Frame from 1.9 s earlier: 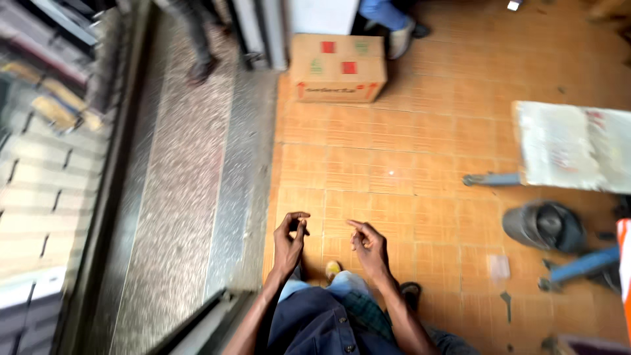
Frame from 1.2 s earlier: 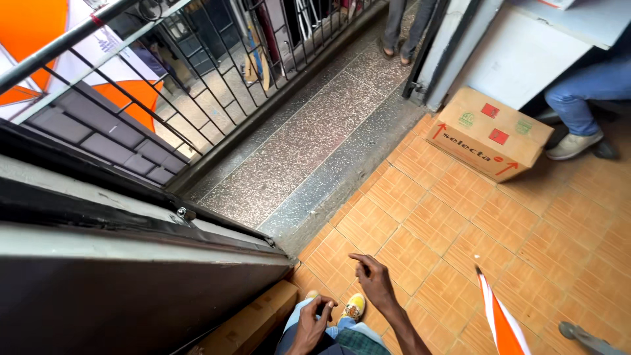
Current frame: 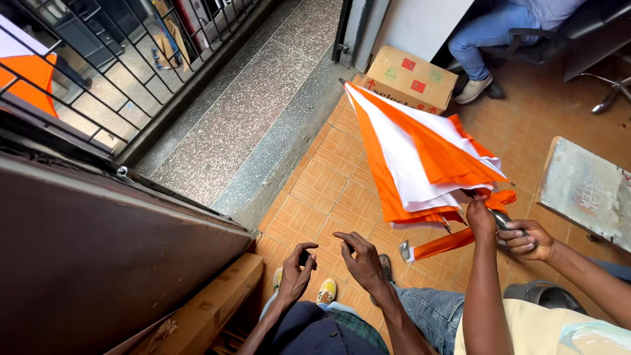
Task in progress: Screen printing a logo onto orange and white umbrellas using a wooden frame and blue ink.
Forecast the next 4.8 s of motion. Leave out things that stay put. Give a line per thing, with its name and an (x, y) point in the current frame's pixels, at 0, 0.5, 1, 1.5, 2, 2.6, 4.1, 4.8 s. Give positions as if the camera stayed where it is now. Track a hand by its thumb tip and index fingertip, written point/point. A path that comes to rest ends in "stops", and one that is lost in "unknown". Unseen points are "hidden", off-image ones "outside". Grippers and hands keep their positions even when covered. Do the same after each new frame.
orange and white umbrella: (424, 158) (424, 158) (424, 158) (424, 158) (424, 158) (424, 158) (383, 97) (414, 92)
left hand: (314, 255)/(317, 248) (318, 245)/(316, 234) (274, 277)/(275, 265) (258, 277)/(257, 268) (296, 233)/(296, 220) (271, 201)/(248, 182) (457, 43)/(493, 23) (462, 51)/(461, 44)
right hand: (343, 244)/(333, 234) (351, 249)/(342, 238) (351, 295)/(345, 290) (354, 287)/(350, 283) (365, 255)/(360, 244) (318, 170)/(341, 148) (370, 134)/(375, 139) (424, 131)/(448, 135)

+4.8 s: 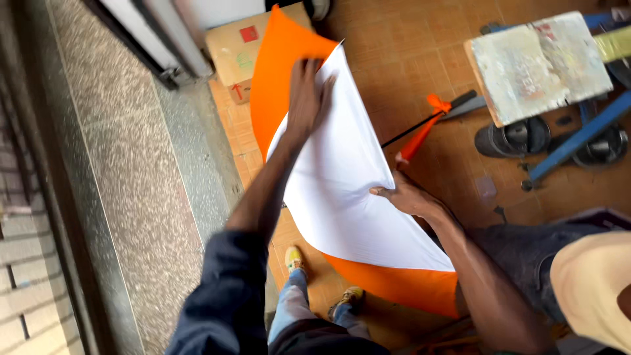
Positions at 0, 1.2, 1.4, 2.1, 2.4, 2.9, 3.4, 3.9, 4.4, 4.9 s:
orange and white umbrella: (340, 182) (358, 145) (361, 139) (391, 147) (412, 134) (407, 131) (409, 125) (405, 124) (404, 122) (404, 130)
left hand: (334, 73)/(322, 61) (288, 99)/(286, 104) (295, 76)/(290, 84) (350, 88)/(345, 88) (384, 71)/(393, 55) (393, 62)/(404, 48) (418, 46)/(436, 29) (422, 48)/(433, 39) (426, 47)/(434, 40) (428, 52)/(438, 43)
right hand: (373, 188)/(388, 158) (384, 192)/(384, 197) (385, 188)/(381, 190) (419, 186)/(417, 187) (453, 160)/(485, 166) (455, 150)/(484, 147) (464, 142)/(491, 140) (463, 140)/(489, 138) (461, 144)/(488, 141) (460, 157)/(484, 154)

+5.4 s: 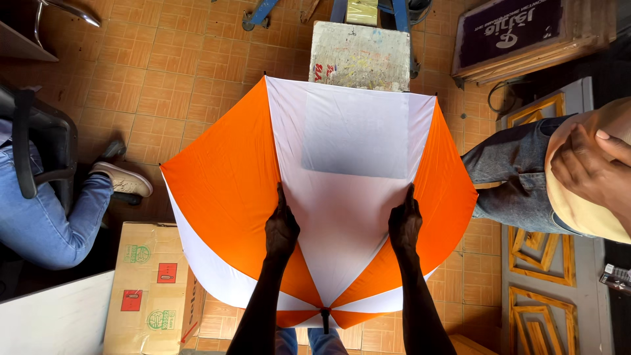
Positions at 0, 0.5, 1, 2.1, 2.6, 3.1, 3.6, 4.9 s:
orange and white umbrella: (327, 205) (333, 203) (333, 213) (334, 219) stops
left hand: (286, 210)/(277, 186) (294, 213)/(287, 195) (294, 210)/(287, 193) (294, 208)/(289, 192) (296, 208)/(294, 196) (295, 208)/(293, 195) (293, 208)/(289, 191) (293, 207)/(288, 190)

